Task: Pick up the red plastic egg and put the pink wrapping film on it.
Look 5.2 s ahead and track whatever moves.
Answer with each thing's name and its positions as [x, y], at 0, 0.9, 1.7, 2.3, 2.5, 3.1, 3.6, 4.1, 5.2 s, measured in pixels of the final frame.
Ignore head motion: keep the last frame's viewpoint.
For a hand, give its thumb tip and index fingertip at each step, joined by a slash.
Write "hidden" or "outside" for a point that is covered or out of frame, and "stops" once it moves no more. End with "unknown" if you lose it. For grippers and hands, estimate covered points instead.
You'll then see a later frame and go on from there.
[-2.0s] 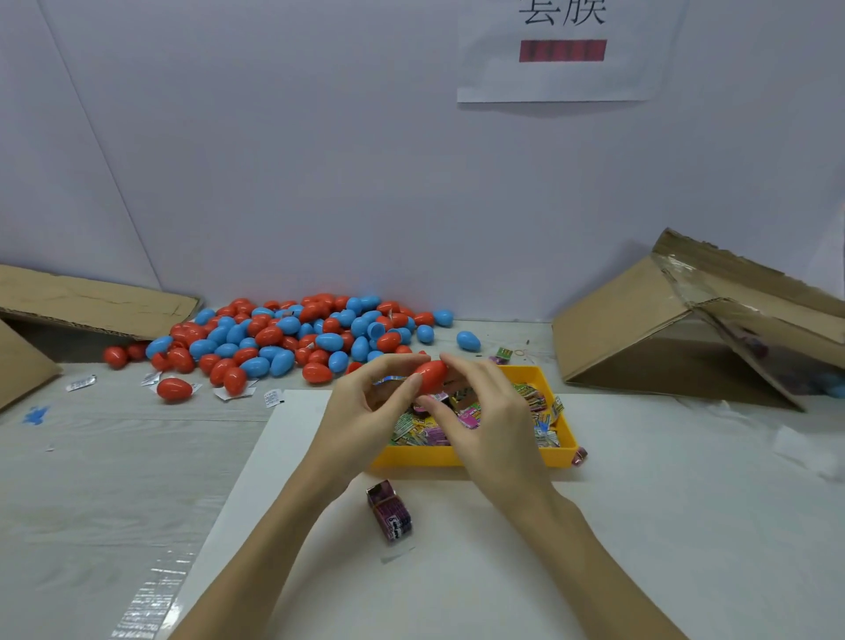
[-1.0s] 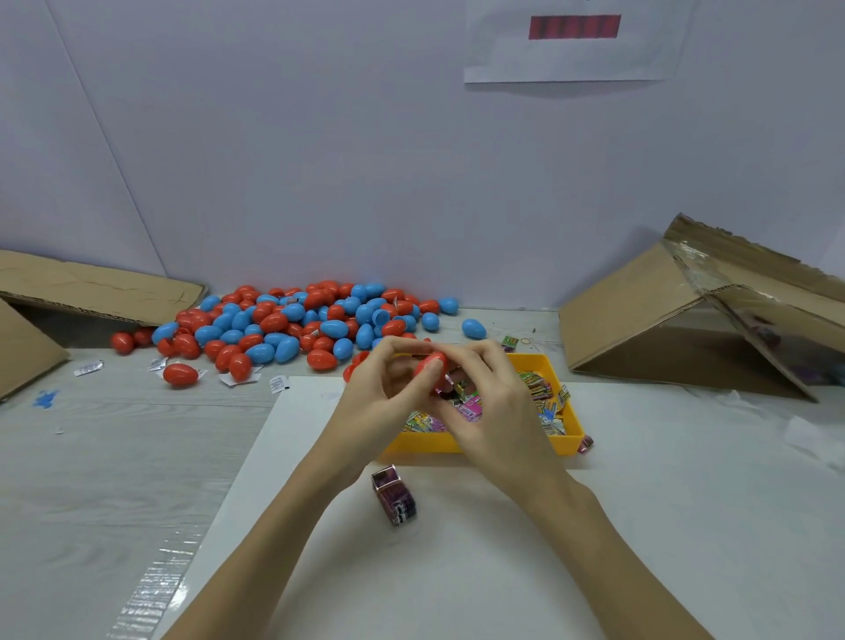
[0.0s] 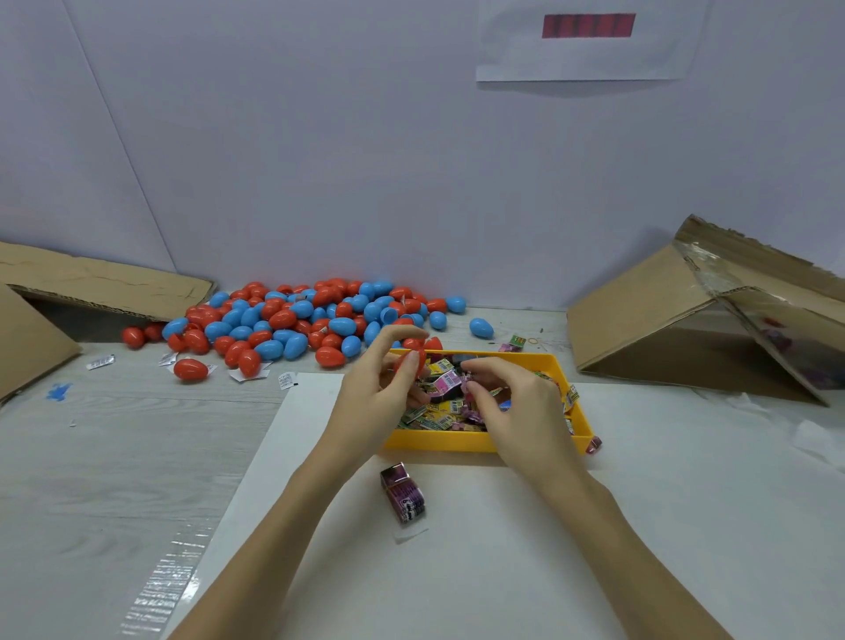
red plastic egg: [411, 363] [412, 382] [444, 376] [446, 371] [446, 371] [459, 361] [459, 365] [468, 374] [467, 374]
pink wrapping film: [469, 387] [442, 371] [470, 375] [466, 360] [464, 362] [472, 373] [468, 385] [471, 384] [469, 375]
left hand: [417, 350]/[428, 340] [454, 384]/[443, 371] [457, 387]/[448, 360] [448, 370]/[447, 349] [448, 372]/[448, 351] [463, 375]/[460, 332] [458, 371]/[460, 335] [454, 372]/[461, 342] [454, 394]/[461, 357]
right hand: [469, 380]/[462, 360] [450, 375]/[449, 355] [483, 357]/[475, 365] [467, 367]/[468, 352] [463, 369]/[463, 351] [473, 358]/[455, 362] [468, 363]/[446, 367] [468, 361]/[448, 366] [449, 373]/[465, 356]

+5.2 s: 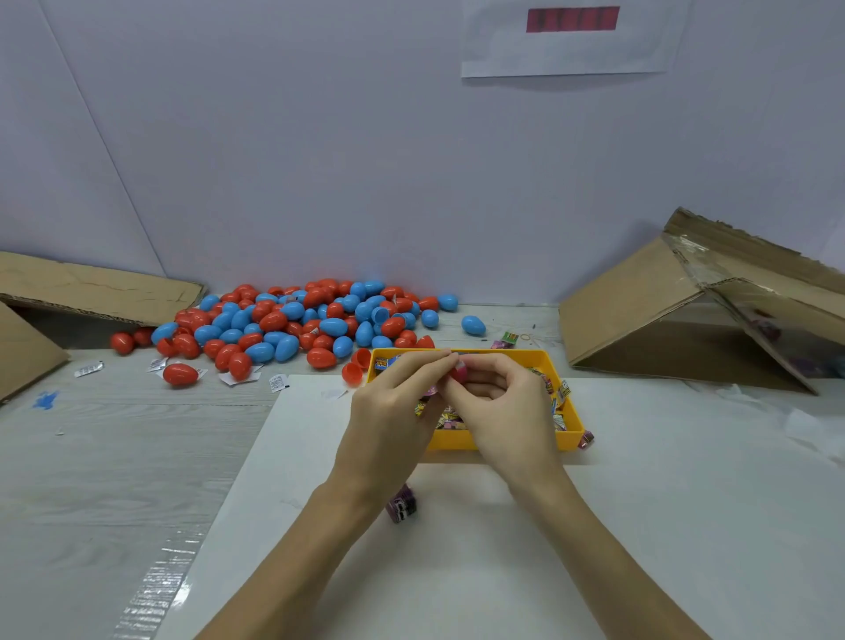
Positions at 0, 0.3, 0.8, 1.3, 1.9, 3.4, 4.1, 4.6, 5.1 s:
red plastic egg: [457, 372] [458, 372] [776, 270] hidden hidden hidden hidden hidden hidden
red plastic egg: [321, 358] [321, 358] [321, 358] [350, 353] [383, 349] [430, 355] [423, 361] [412, 384] [412, 381]
pink wrapping film: hidden hidden hidden hidden hidden hidden [483, 403] [469, 370] [449, 365]
left hand: [444, 392]/[450, 355] [459, 399]/[448, 344] [403, 363]/[394, 360] [325, 364]/[317, 340] [398, 355]/[383, 327] [432, 362]/[433, 334] [413, 346]/[425, 350] [398, 363]/[428, 383] [450, 366]/[452, 368]
right hand: [439, 372]/[454, 354] [456, 368]/[454, 358] [598, 274]/[573, 280] [500, 358]/[484, 365] [496, 360]/[481, 365] [469, 370]/[454, 360] [470, 402]/[485, 395] [477, 365]/[468, 369] [457, 375]/[449, 340]

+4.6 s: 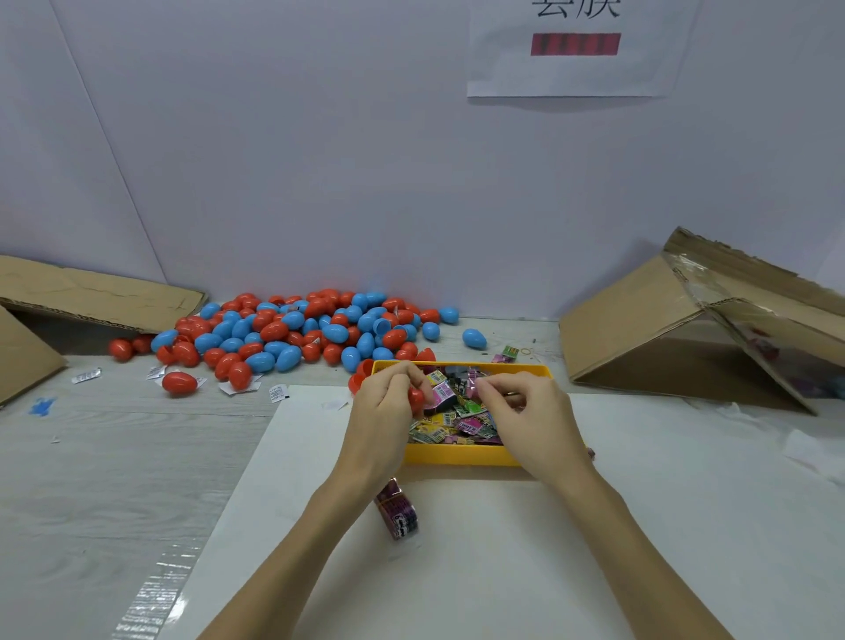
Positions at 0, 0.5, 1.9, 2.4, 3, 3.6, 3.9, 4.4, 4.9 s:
red plastic egg: [415, 399] [415, 395] [448, 389] [448, 386] [451, 371] [451, 372] [451, 373] [453, 368] [457, 368]
pink wrapping film: [471, 384] [452, 380] [468, 379] [476, 387] [470, 361] [474, 363] [474, 364] [467, 380] [466, 390]
left hand: [401, 376]/[430, 397] [453, 380]/[455, 383] [461, 393]/[458, 368] [462, 394]/[460, 366] [456, 381]/[443, 352] [453, 385]/[443, 346] [453, 385]/[444, 347] [464, 383]/[455, 344] [461, 379]/[454, 338]
right hand: [479, 379]/[470, 384] [460, 389]/[451, 354] [476, 372]/[466, 378] [485, 365]/[472, 374] [475, 372]/[469, 360] [476, 366]/[470, 359] [470, 368]/[469, 359] [470, 364]/[451, 366] [466, 365]/[441, 371]

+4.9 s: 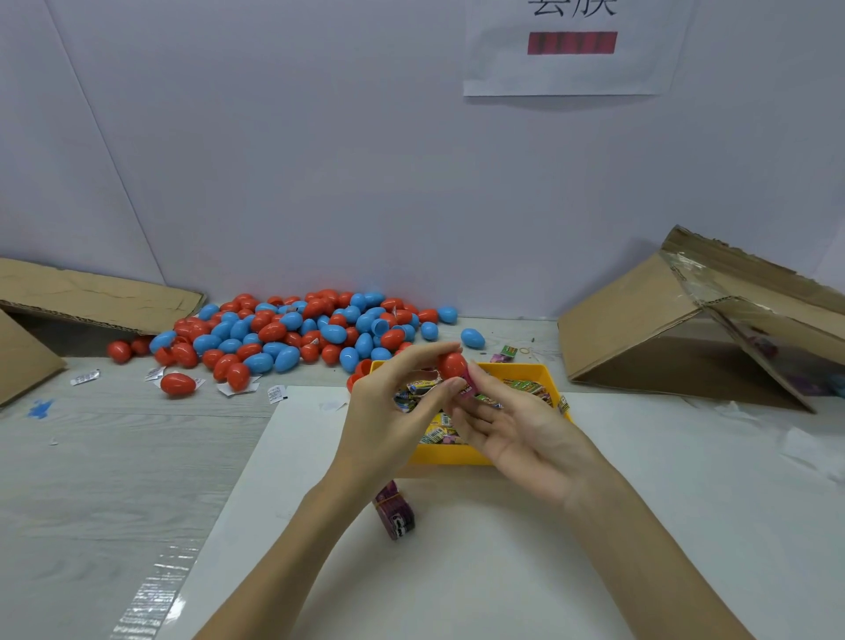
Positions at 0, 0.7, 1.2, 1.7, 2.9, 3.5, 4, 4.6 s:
red plastic egg: [454, 368] [452, 365] [452, 364] [456, 367] [459, 384] [437, 384] [707, 268] hidden
pink wrapping film: [463, 389] [465, 366] [466, 372] [463, 377] [462, 386] [445, 384] [704, 268] hidden
left hand: [458, 379]/[451, 338] [445, 364]/[453, 340] [457, 378]/[456, 336] [452, 371]/[455, 336] [451, 399]/[454, 369] [454, 399]/[446, 363] [437, 380]/[435, 364] [360, 382]/[367, 348]
right hand: [463, 365]/[439, 371] [469, 360]/[451, 353] [472, 357]/[448, 357] [466, 356]/[438, 360] [444, 382]/[441, 373] [457, 381]/[446, 376] [658, 275]/[615, 274] [507, 371]/[488, 380]

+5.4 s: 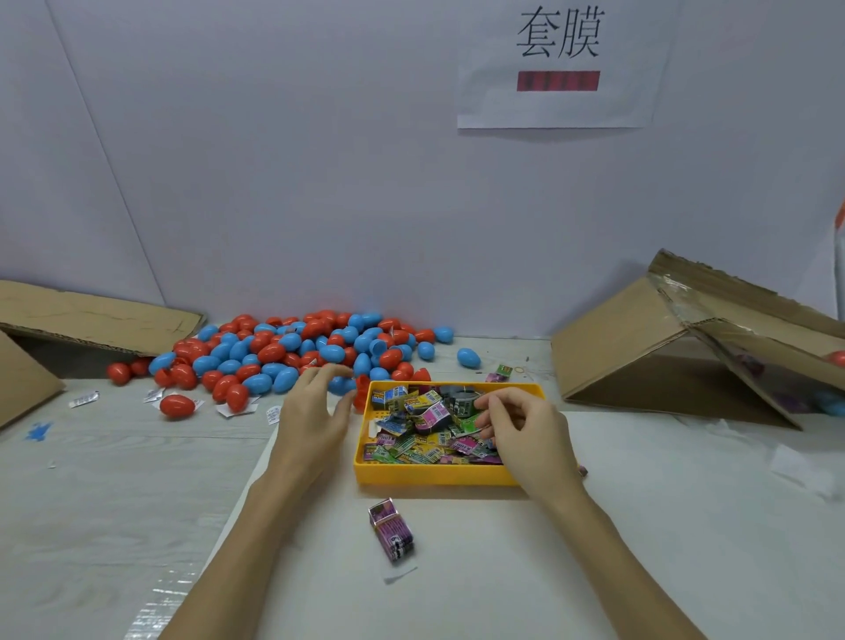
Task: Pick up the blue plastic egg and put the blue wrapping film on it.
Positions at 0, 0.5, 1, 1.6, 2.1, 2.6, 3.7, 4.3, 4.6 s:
blue plastic egg: [339, 384] [447, 397] [444, 396] [450, 392] [415, 398] [408, 394] [407, 401] [421, 406] [411, 396]
blue wrapping film: hidden hidden hidden hidden hidden hidden [436, 407] [447, 406] [459, 411]
left hand: [353, 394]/[351, 372] [449, 424]/[450, 380] [439, 403]/[442, 366] [452, 404]/[451, 359] [425, 405]/[434, 369] [416, 415]/[437, 409] [431, 402]/[436, 407] [446, 415]/[445, 419] [431, 395]/[446, 399]
right hand: [495, 397]/[479, 402] [444, 408]/[447, 374] [462, 396]/[454, 379] [461, 391]/[430, 408] [474, 402]/[461, 398] [450, 416]/[463, 457] [468, 398]/[464, 371] [456, 409]/[449, 402] [470, 399]/[461, 398]

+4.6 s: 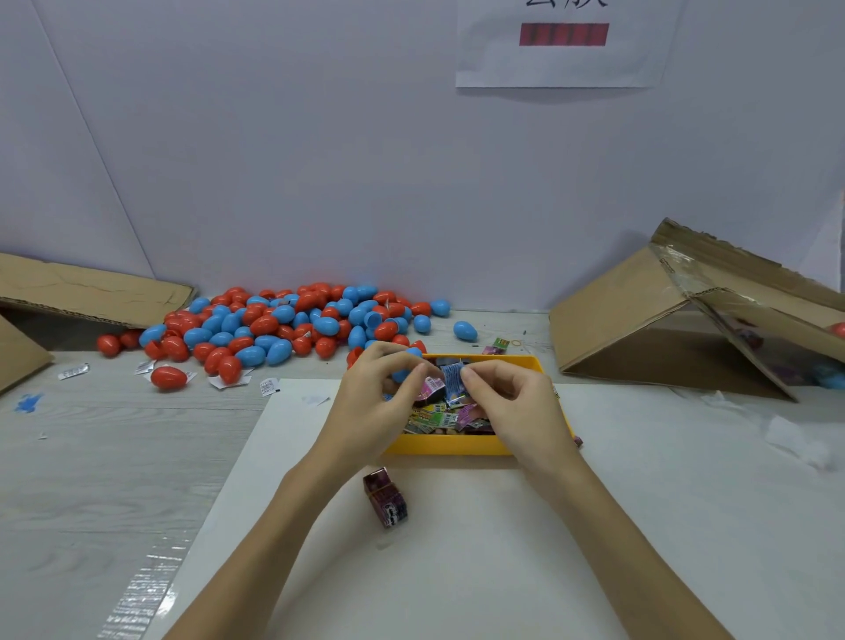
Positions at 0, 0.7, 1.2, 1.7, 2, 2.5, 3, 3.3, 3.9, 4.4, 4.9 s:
blue plastic egg: [405, 366] [442, 374] [440, 369] [441, 373] [415, 366] [418, 388] [427, 381] [438, 382] [442, 372] stops
blue wrapping film: [454, 381] [469, 368] [458, 370] [457, 374] [467, 369] [455, 383] [459, 391] [464, 384] [459, 371] [457, 358] [457, 363]
left hand: [426, 365]/[441, 369] [441, 391]/[448, 353] [442, 371]/[450, 349] [445, 378]/[452, 345] [424, 365]/[430, 341] [446, 383]/[445, 379] [435, 373]/[445, 356] [446, 378]/[446, 353] [450, 379]/[443, 355] [439, 366]/[441, 347] [443, 368]/[438, 342]
right hand: [465, 369]/[457, 368] [481, 356]/[471, 364] [469, 355]/[457, 368] [464, 351]/[452, 370] [464, 369]/[468, 365] [453, 380]/[454, 368] [466, 377]/[468, 385] [468, 365]/[466, 369] [474, 358]/[461, 362] [462, 371]/[460, 352] [454, 377]/[457, 351]

